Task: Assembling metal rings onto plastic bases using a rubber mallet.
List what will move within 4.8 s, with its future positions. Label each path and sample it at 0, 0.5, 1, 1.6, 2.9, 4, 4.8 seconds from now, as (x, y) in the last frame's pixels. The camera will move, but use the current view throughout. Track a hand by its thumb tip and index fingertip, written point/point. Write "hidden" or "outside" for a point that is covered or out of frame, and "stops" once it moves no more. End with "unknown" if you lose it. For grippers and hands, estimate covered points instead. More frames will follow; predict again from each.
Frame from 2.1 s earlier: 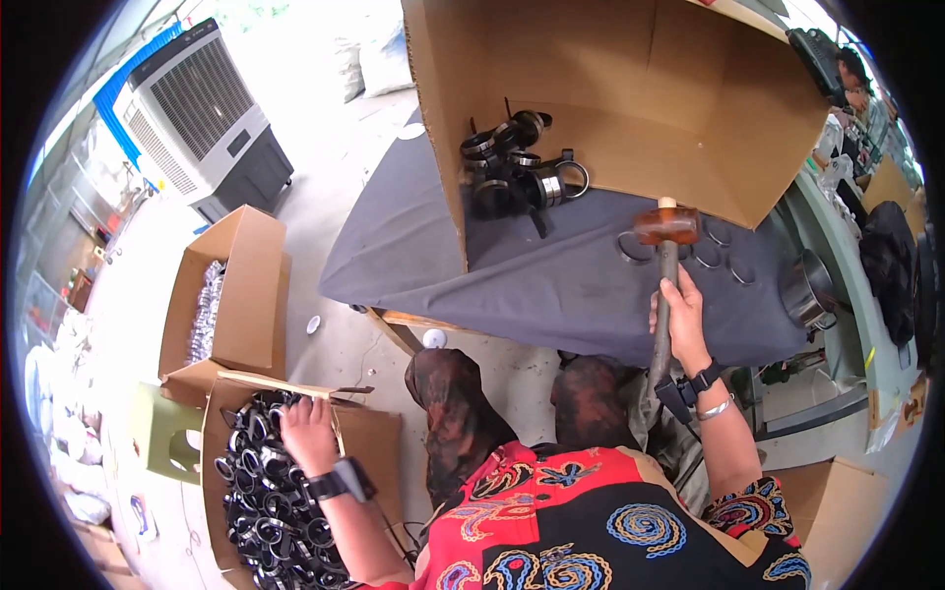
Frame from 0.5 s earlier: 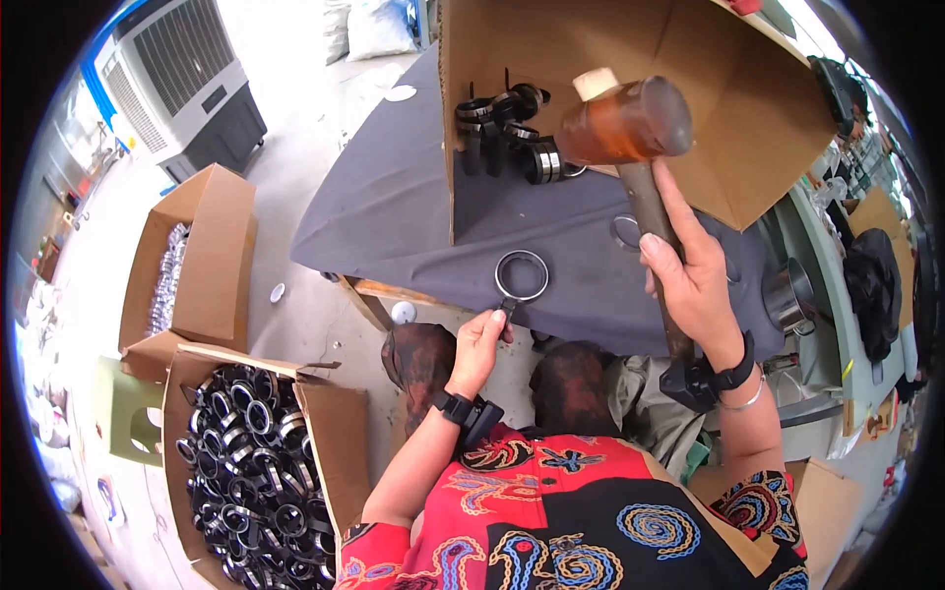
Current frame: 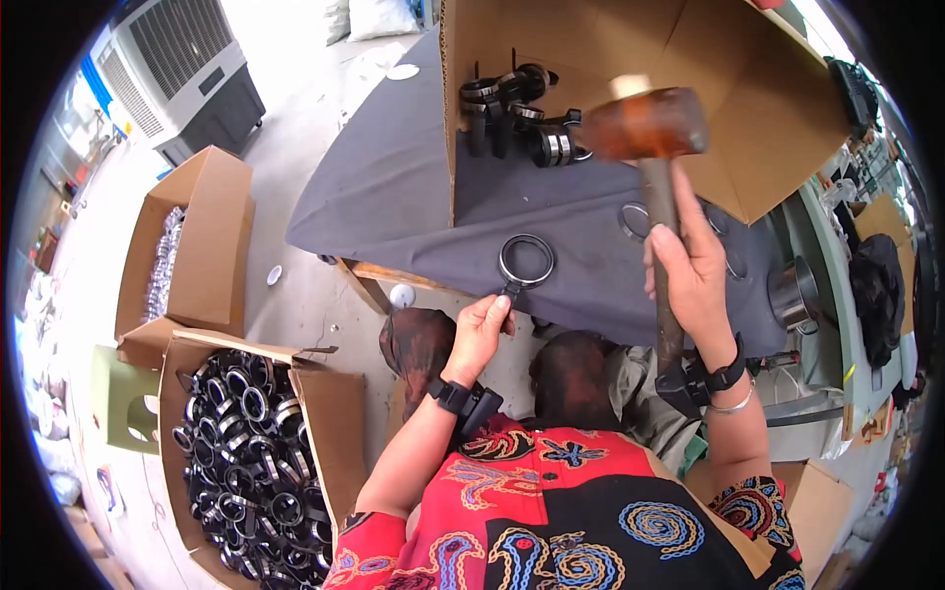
rubber mallet with amber head: (651, 155) (607, 255) (543, 252) (540, 216) (680, 220) (683, 224) (646, 134)
black handled plastic base with metal ring: (577, 145) (577, 145) (577, 145) (577, 145) (577, 145) (618, 190) (530, 256)
left hand: (505, 297)/(513, 321) (509, 299)/(516, 324) (505, 295)/(514, 319) (512, 294)/(516, 318) (308, 321)/(313, 303) (598, 185)/(583, 172) (520, 296)/(520, 313)
right hand: (636, 243)/(645, 183) (610, 325)/(623, 270) (575, 319)/(570, 253) (567, 253)/(556, 202) (671, 262)/(681, 233) (669, 265)/(683, 233) (638, 237)/(654, 162)

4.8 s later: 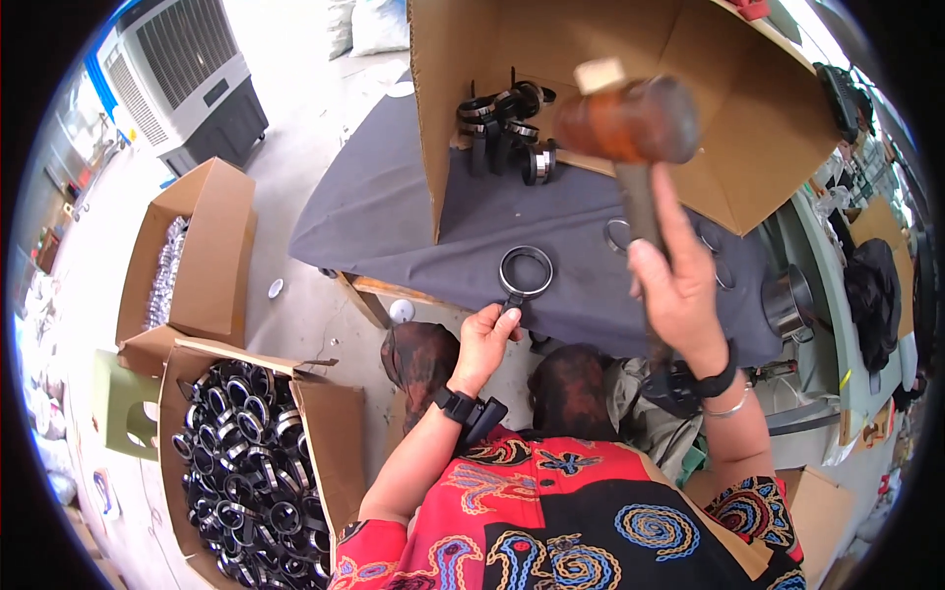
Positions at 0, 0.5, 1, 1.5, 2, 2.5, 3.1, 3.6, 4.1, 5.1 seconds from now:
rubber mallet with amber head: (633, 152) (633, 178) (589, 281) (554, 270) (519, 230) (564, 234) (637, 229) (651, 226) (606, 221) (605, 262)
black handled plastic base with metal ring: (526, 271) (526, 271) (522, 275) (519, 279) (526, 272) (530, 273) (520, 269) (360, 298) (519, 280) (476, 268)
right hand: (626, 252)/(641, 180) (613, 267)/(622, 211) (600, 334)/(611, 279) (574, 342)/(572, 277) (557, 278)/(554, 219) (578, 278)/(577, 233) (622, 309)/(635, 253) (651, 286)/(663, 246) (620, 287)/(626, 229) (621, 319)/(626, 274)

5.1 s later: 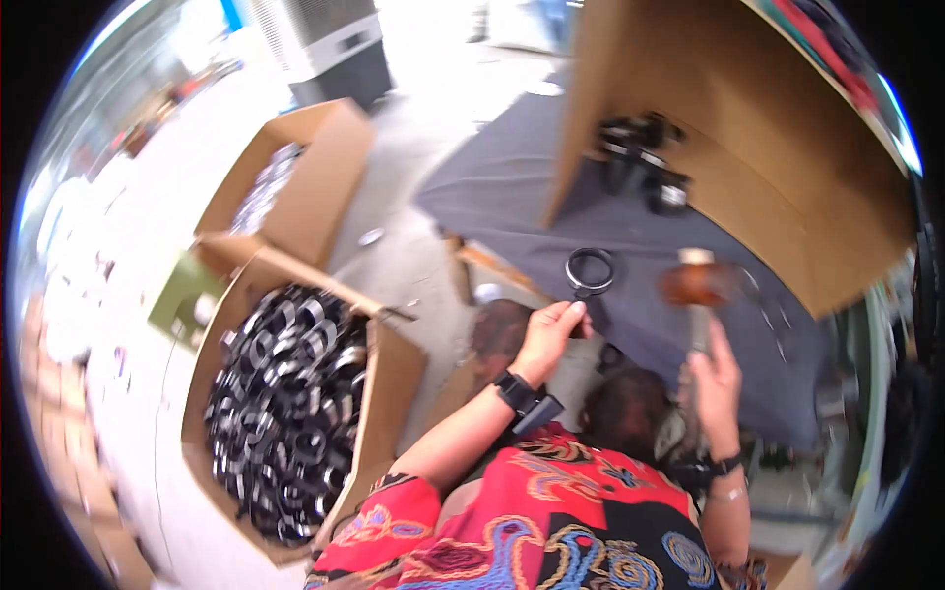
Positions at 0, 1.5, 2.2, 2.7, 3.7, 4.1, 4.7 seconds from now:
rubber mallet with amber head: (698, 301) (771, 312) (777, 312) (776, 305) (748, 284) stops
black handled plastic base with metal ring: (673, 193) (668, 203) (683, 231) (676, 253) (675, 231) (713, 254) (727, 220)
left hand: (576, 303)/(584, 322) (672, 180)/(666, 175) (706, 265)/(700, 260) (671, 284)/(673, 275) (681, 248)/(683, 245) (710, 222)/(704, 215) (719, 181)/(715, 177)
right hand: (698, 358)/(713, 318) (742, 343)/(759, 325) (747, 341)/(762, 327) (747, 333)/(760, 318) (728, 314)/(730, 302) (730, 318)/(741, 299) (727, 316)/(740, 295)

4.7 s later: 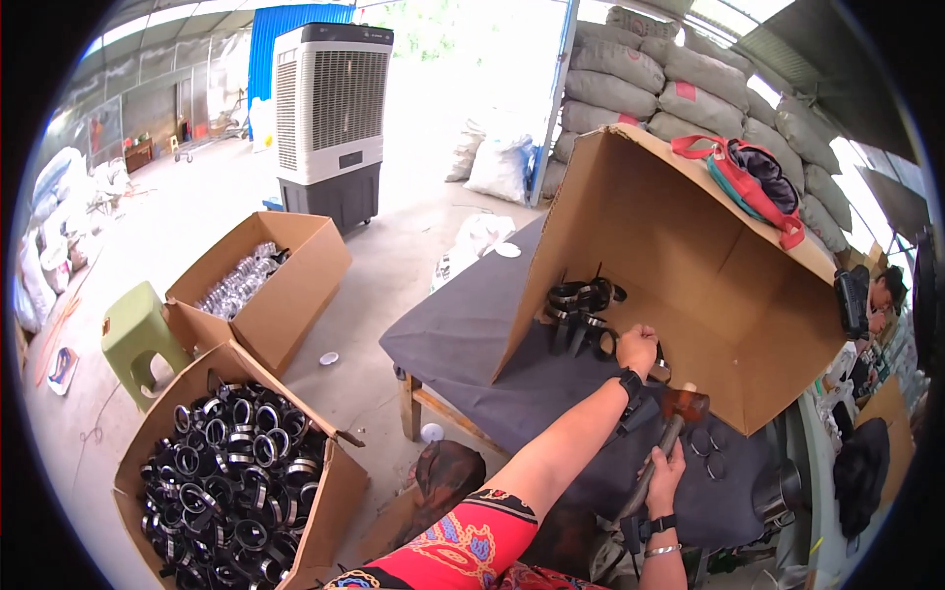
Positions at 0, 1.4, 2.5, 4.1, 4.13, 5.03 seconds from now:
rubber mallet with amber head: (679, 416) (672, 410) (584, 404) (566, 412) (569, 408) (638, 412)
black handled plastic base with metal ring: (657, 370) (539, 431) (559, 431) (557, 437) (558, 436) (534, 429)
left hand: (654, 336)/(651, 333) (511, 462)/(509, 453) (533, 458)/(531, 473) (535, 457)/(531, 474) (534, 457)/(530, 474) (513, 451)/(516, 466)
right hand: (656, 450)/(669, 431) (651, 452)/(667, 426) (593, 447)/(603, 403) (579, 461)/(582, 416) (580, 457)/(584, 412) (630, 462)/(648, 423)

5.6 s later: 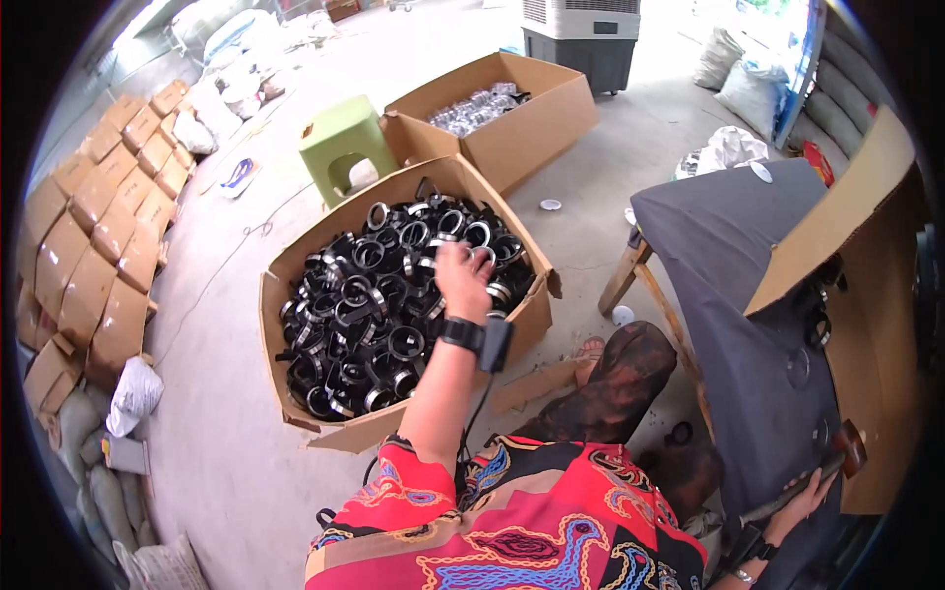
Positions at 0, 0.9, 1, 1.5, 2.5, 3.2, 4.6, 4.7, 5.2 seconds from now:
rubber mallet with amber head: (840, 457) (832, 455) (833, 456) (832, 456) (823, 426) (802, 393) (789, 398) (795, 399) (813, 420)
black handled plastic base with metal ring: (819, 291) (819, 291) (822, 291) (838, 353) (769, 434) (739, 366) (748, 382) stops
left hand: (450, 245)/(464, 244) (802, 319)/(805, 321) (810, 308)/(813, 308) (825, 349)/(831, 348) (751, 396)/(758, 392) (714, 346)/(711, 352) (722, 396)/(713, 407) stops
right hand: (819, 468)/(834, 461) (800, 470)/(823, 469) (802, 468)/(825, 467) (801, 469)/(824, 467) (790, 458)/(821, 438) (777, 431)/(804, 405) (770, 436)/(795, 408) (778, 438)/(804, 410) (775, 468)/(809, 442)

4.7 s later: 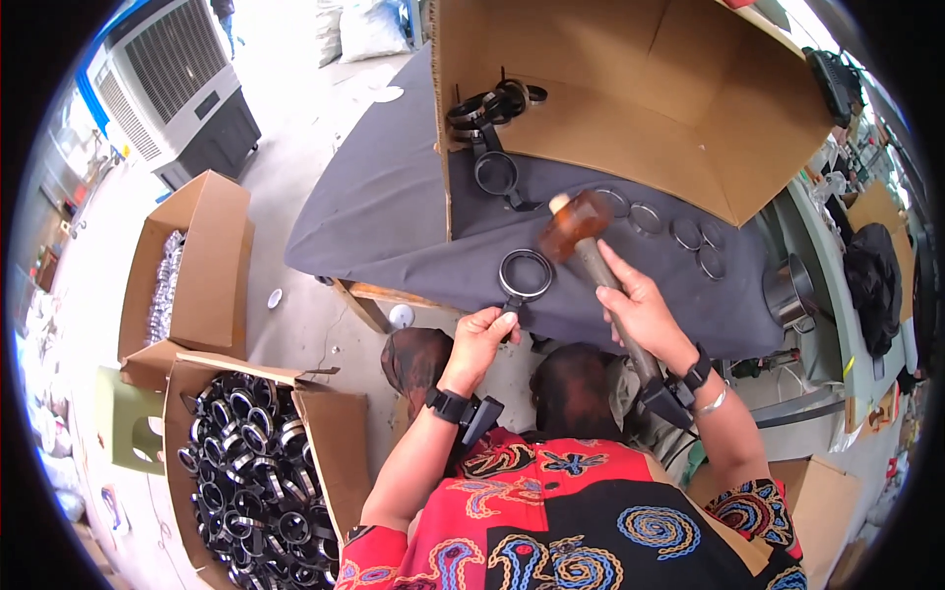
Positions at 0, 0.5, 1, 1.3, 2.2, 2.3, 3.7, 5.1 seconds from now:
rubber mallet with amber head: (583, 242) (621, 242) (519, 275) (528, 197) (587, 259) (590, 252) (663, 214) (575, 216)
black handled plastic base with metal ring: (496, 173) (496, 173) (496, 173) (496, 173) (496, 173) (496, 173) hidden (530, 270)
left hand: (513, 312)/(518, 326) (508, 314)/(512, 329) (512, 313)/(517, 328) (513, 316)/(517, 333) (505, 313)/(511, 325) (495, 312)/(502, 324) (556, 204)/(560, 192) (501, 310)/(510, 332)
right hand: (603, 289)/(604, 238) (628, 316)/(639, 258) (559, 329)/(544, 272) (560, 287)/(548, 230) (605, 315)/(605, 261) (608, 307)/(612, 253) (654, 260)/(667, 231) (597, 279)/(596, 220)

